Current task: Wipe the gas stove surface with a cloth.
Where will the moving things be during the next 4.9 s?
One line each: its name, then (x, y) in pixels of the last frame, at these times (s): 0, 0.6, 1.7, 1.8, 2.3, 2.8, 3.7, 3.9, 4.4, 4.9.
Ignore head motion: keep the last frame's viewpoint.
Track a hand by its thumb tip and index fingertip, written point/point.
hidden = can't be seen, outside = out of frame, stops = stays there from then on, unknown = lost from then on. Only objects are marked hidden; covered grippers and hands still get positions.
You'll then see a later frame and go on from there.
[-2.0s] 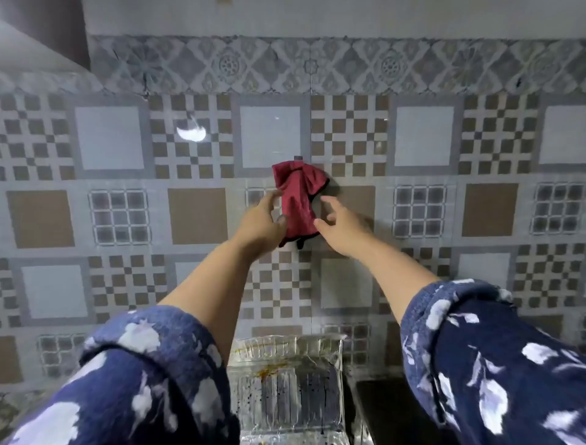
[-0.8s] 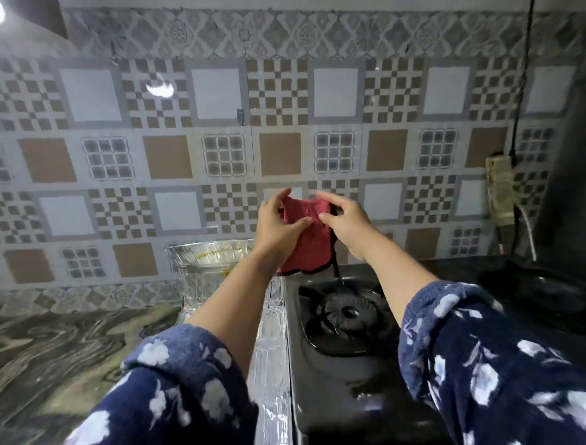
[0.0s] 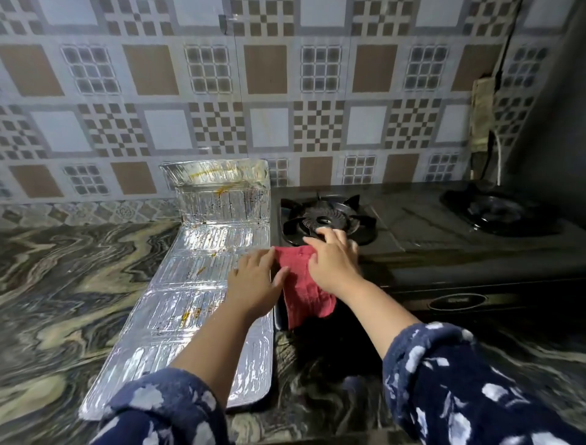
red cloth with black trim: (302, 283) (321, 284) (382, 277) (379, 278) (405, 279) (420, 264) (506, 263) (509, 265) (552, 264) (577, 244)
left hand: (287, 266)/(276, 244) (287, 274)/(277, 252) (340, 272)/(338, 254) (340, 272)/(338, 253) (372, 269)/(363, 253) (389, 260)/(381, 246) (447, 243)/(431, 239) (463, 242)/(455, 235) (511, 251)/(494, 234) (514, 249)/(497, 229)
right hand: (310, 252)/(302, 235) (311, 268)/(312, 249) (374, 259)/(367, 243) (367, 260)/(356, 243) (394, 264)/(383, 246) (410, 249)/(401, 232) (497, 245)/(495, 232) (504, 249)/(494, 234) (542, 245)/(545, 234) (556, 234)/(569, 224)

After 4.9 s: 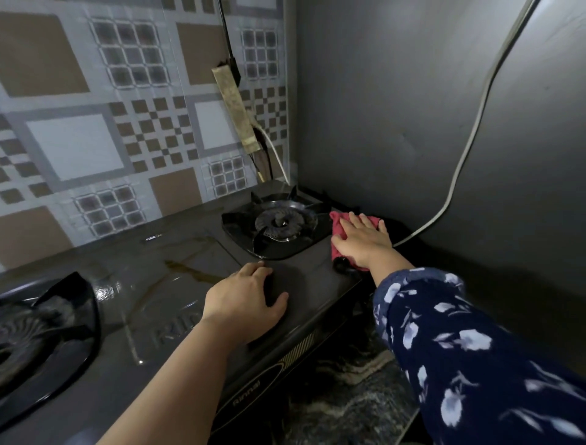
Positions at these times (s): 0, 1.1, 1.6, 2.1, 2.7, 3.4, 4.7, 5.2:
red cloth with black trim: (352, 239) (217, 284) (183, 233) (183, 239) (207, 279) (170, 237) (213, 207) (161, 235)
left hand: (290, 286)/(274, 257) (169, 290)/(170, 264) (150, 255)/(145, 235) (139, 265)/(132, 251) (159, 290)/(154, 278) (155, 252)/(147, 232) (184, 223)/(170, 203) (123, 258)/(123, 246)
right hand: (334, 235)/(342, 216) (191, 285)/(186, 262) (165, 233)/(159, 219) (168, 235)/(155, 226) (191, 281)/(183, 256) (159, 250)/(149, 235) (205, 210)/(207, 196) (148, 246)/(143, 233)

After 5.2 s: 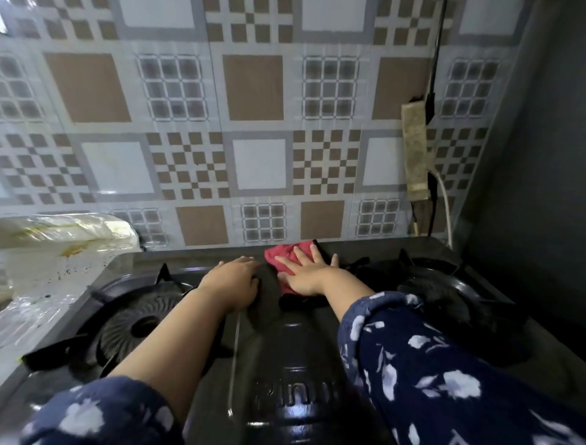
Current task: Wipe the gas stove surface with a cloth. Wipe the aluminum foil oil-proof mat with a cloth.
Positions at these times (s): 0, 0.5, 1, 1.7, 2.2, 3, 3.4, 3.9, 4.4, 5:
red cloth with black trim: (293, 264) (250, 343) (248, 346) (208, 260) (202, 263) (178, 259) (233, 272) (228, 393) outside outside
left hand: (255, 278)/(259, 264) (211, 327)/(223, 318) (187, 337)/(198, 309) (142, 261)/(140, 250) (125, 264)/(122, 255) (121, 266)/(116, 259) (152, 287)/(154, 271) (133, 427)/(160, 383) outside outside
right hand: (278, 272)/(279, 255) (221, 356)/(229, 320) (223, 354)/(232, 316) (193, 264)/(192, 248) (188, 263)/(179, 248) (164, 259)/(155, 252) (224, 271)/(216, 259) (207, 394)/(217, 354) outside outside

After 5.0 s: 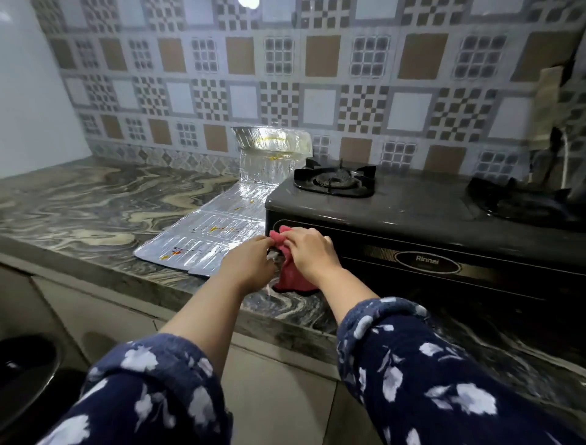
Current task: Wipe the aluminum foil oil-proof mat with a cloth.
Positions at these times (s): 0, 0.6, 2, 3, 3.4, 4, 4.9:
red cloth with black trim: (292, 262) (220, 244) (194, 233) (208, 223) (191, 246) (243, 228) (258, 222)
left hand: (272, 258)/(279, 239) (173, 265)/(177, 248) (144, 253)/(149, 236) (155, 246)/(149, 232) (154, 247)/(150, 234) (156, 250)/(151, 236) (191, 230)/(184, 219)
right hand: (283, 239)/(277, 234) (207, 223)/(203, 222) (184, 232)/(185, 226) (199, 221)/(201, 215) (179, 248)/(180, 241) (234, 228)/(237, 221) (247, 220)/(254, 212)

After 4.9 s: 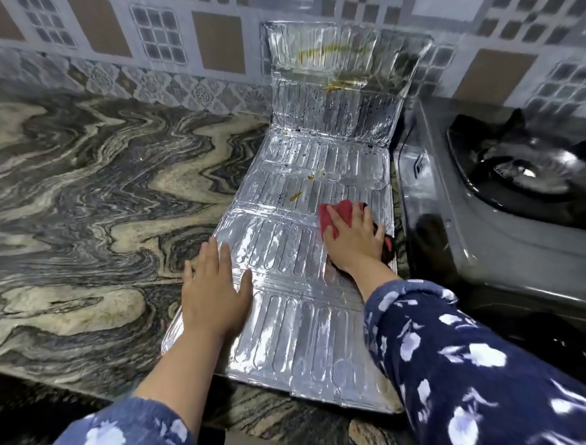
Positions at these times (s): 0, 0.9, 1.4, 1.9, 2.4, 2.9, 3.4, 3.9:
red cloth with black trim: (346, 228) (304, 279) (280, 265) (310, 249) (244, 236) (261, 248) (225, 265) (297, 247)
ribbed aluminum foil mat: (309, 209) (288, 249) (284, 238) (286, 249) (289, 240) (287, 263) (279, 263) (277, 272)
left hand: (245, 267)/(221, 238) (212, 297)/(182, 259) (209, 275)/(194, 239) (210, 277)/(195, 241) (208, 279)/(194, 239) (197, 307)/(184, 261) (194, 296)/(180, 257) (199, 294)/(181, 257)
right hand: (329, 226)/(331, 205) (282, 284)/(274, 256) (254, 271)/(243, 257) (297, 246)/(300, 218) (224, 232)/(225, 208) (244, 245)/(254, 215) (206, 263)/(197, 239) (280, 238)/(280, 219)

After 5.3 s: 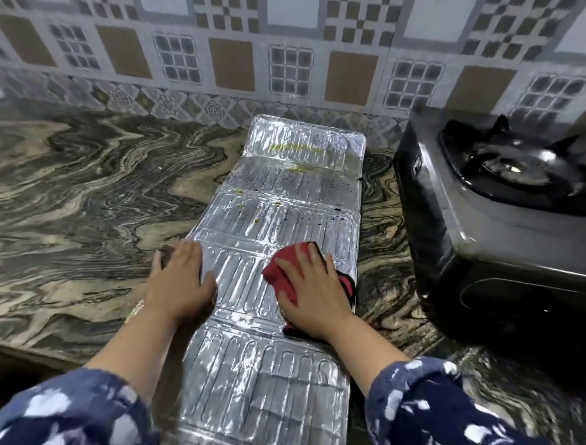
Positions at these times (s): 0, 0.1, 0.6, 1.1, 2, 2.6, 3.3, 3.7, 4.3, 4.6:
red cloth with black trim: (302, 278) (298, 276) (330, 213) (304, 268) (238, 255) (253, 218) (230, 223) (252, 226) (273, 195) (293, 207)
ribbed aluminum foil mat: (273, 257) (273, 251) (272, 248) (260, 275) (263, 270) (255, 268) (261, 265) (264, 259) (278, 249) (275, 252)
left hand: (211, 268)/(195, 237) (235, 258)/(211, 231) (251, 258)/(220, 228) (240, 288)/(208, 251) (215, 266)/(185, 236) (208, 270)/(183, 240) (208, 266)/(180, 240) (207, 260)/(182, 233) (230, 222)/(211, 201) (232, 225)/(211, 204)
right hand: (278, 290)/(278, 255) (274, 286)/(273, 254) (313, 212)/(313, 195) (287, 277)/(271, 254) (219, 254)/(205, 241) (237, 214)/(235, 197) (216, 216)/(203, 205) (240, 219)/(227, 203) (260, 189)/(253, 178) (279, 200)/(274, 188)

